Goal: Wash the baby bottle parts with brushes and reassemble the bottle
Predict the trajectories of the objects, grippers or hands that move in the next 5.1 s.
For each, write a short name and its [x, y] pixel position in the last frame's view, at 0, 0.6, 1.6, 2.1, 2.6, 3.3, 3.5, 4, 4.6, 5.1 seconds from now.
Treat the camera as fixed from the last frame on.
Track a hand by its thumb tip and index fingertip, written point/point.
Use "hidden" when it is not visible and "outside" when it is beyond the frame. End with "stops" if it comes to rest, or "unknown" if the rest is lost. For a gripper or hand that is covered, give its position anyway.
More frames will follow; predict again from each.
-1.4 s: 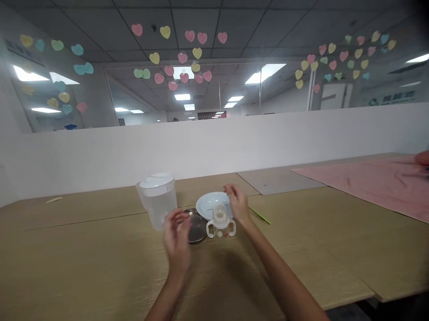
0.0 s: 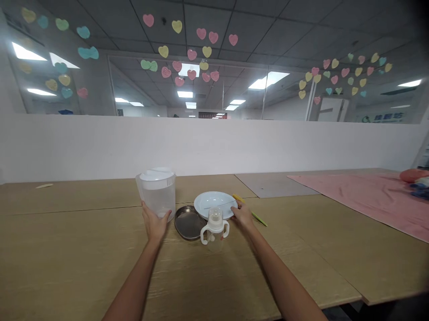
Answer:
translucent plastic pitcher with lid: hidden hidden [140, 193] hidden hidden [128, 213] stops
baby bottle body with white handles: [215, 237] [215, 237] [215, 237] [215, 237] [215, 237] [215, 237] [215, 237] [215, 239] [211, 245] [212, 246]
clear bottle cap: [215, 215] [215, 215] [215, 215] [215, 215] [215, 215] [215, 215] [215, 215] [215, 215] [211, 221] [231, 197]
white bottle collar with nipple: [215, 222] [215, 222] [215, 222] [215, 222] [215, 222] [215, 222] [215, 222] [215, 222] [211, 230] [212, 230]
yellow sponge brush with green handle: [252, 212] [252, 212] [252, 212] [252, 212] [252, 212] [252, 212] [252, 212] [239, 213] [232, 208] [232, 208]

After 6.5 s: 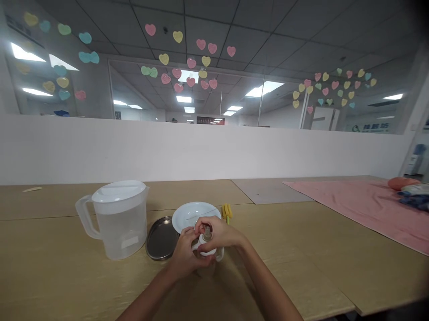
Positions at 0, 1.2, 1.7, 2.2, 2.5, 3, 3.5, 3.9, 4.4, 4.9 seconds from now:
white bottle collar with nipple: [206, 237] [203, 237] [206, 238] [206, 238] [204, 235] [207, 230] [212, 217] [204, 227] [218, 205] [232, 200]
bottle straw with white weighted ball: hidden hidden hidden hidden hidden hidden [209, 264] [208, 258] [211, 233] [225, 215]
left hand: [210, 256]/[208, 235] [213, 257]/[204, 237] [216, 260]/[206, 241] [216, 260]/[208, 238] [214, 258]/[207, 235] [216, 260]/[211, 234] stops
right hand: [202, 252]/[197, 237] [214, 236]/[206, 207] [213, 236]/[206, 206] [214, 253]/[200, 218] [214, 241]/[204, 209] [210, 241]/[203, 214] [217, 227]/[208, 207] [208, 242]/[202, 221] [219, 215]/[220, 200] [231, 203]/[233, 195]

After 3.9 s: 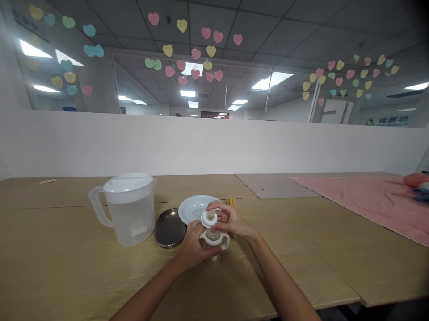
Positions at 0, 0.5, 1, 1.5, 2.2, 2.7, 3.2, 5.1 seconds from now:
translucent plastic pitcher with lid: [131, 210] [131, 210] [131, 210] [131, 210] [131, 210] [131, 210] [131, 210] [140, 194]
white bottle collar with nipple: [210, 218] [223, 197] [237, 193] [234, 199] [217, 207] [217, 207] [217, 205] [210, 218]
bottle straw with white weighted ball: [214, 246] [216, 223] [230, 207] [225, 208] [207, 217] [194, 215] [195, 221] hidden
left hand: [222, 249]/[218, 223] [223, 250]/[217, 229] [223, 251]/[217, 227] [223, 251]/[217, 228] [208, 234]/[209, 216] [192, 218]/[195, 212] [196, 223]/[201, 218] [151, 211]/[116, 202]
right hand: [214, 231]/[208, 211] [225, 206]/[225, 192] [237, 196]/[239, 188] [233, 199]/[239, 195] [213, 211]/[215, 201] [214, 212]/[215, 210] [218, 210]/[216, 214] [219, 207]/[216, 205]

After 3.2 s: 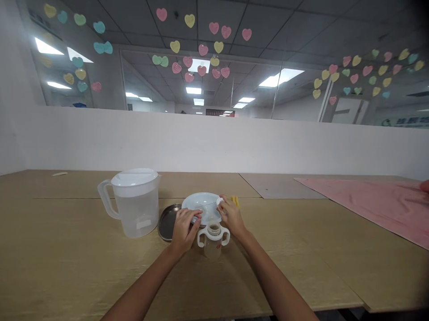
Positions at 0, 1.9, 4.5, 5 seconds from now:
translucent plastic pitcher with lid: [137, 203] [145, 189] hidden [142, 199]
white bottle collar with nipple: [220, 203] [212, 215] stops
left hand: [199, 219]/[203, 214] [156, 206]/[123, 195] unknown
right hand: [221, 208]/[219, 211] [222, 205]/[219, 203] [236, 219]/[235, 217] [241, 210]/[241, 213]

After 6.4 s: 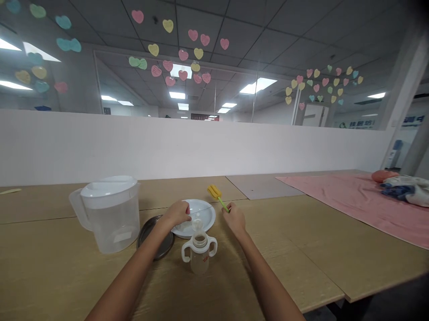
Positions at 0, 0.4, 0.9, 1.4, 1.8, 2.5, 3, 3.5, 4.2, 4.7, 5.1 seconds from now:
clear bottle cap: [188, 221] [188, 221] [188, 221] [188, 221] [188, 221] [188, 221] [188, 221] [188, 221] [188, 221] [189, 219] [181, 184]
bottle straw with white weighted ball: hidden [190, 217] [185, 206] [191, 207] [187, 205] [187, 200] [188, 197] [181, 197] [149, 236] stops
yellow sponge brush with green handle: [221, 202] [220, 201] [207, 198] [206, 198] [209, 196] [208, 194] [214, 193] [214, 198] [211, 205] [213, 198] [206, 201]
left hand: [189, 221]/[189, 214] [184, 227]/[186, 225] [192, 200]/[191, 199] [193, 193]/[189, 191] [194, 188]/[193, 189] [194, 190]/[191, 190] [195, 187]/[191, 187] [186, 184]/[182, 185] [159, 217]/[160, 214] [192, 223]/[194, 204] [184, 189]/[181, 175]
right hand: [225, 209]/[226, 211] [224, 208]/[225, 211] [213, 208]/[213, 207] [211, 209]/[208, 207] [214, 207]/[211, 205] [215, 206]/[213, 204] [216, 207]/[214, 203] [218, 207]/[215, 202] [218, 208]/[214, 205] [214, 205]/[217, 205] [209, 206]/[211, 215]

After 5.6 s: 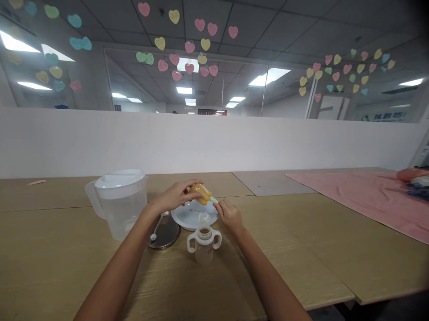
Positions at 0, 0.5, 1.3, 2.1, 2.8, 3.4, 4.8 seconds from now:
clear bottle cap: [195, 190] [187, 193] [167, 217] [165, 216] [165, 216] [165, 216] hidden
yellow sponge brush with green handle: [212, 199] [207, 203] [216, 192] [217, 192] [216, 193] [215, 194] [213, 195]
left hand: [201, 194]/[203, 192] [195, 187]/[194, 193] [169, 221]/[173, 206] [194, 221]/[195, 221] [196, 221]/[199, 218] [197, 223]/[197, 223] [184, 214]/[193, 210]
right hand: [215, 206]/[218, 209] [213, 206]/[214, 205] [219, 198]/[221, 199] [220, 197]/[222, 199] [220, 198]/[221, 200] [219, 199]/[221, 202] [217, 199]/[220, 204]

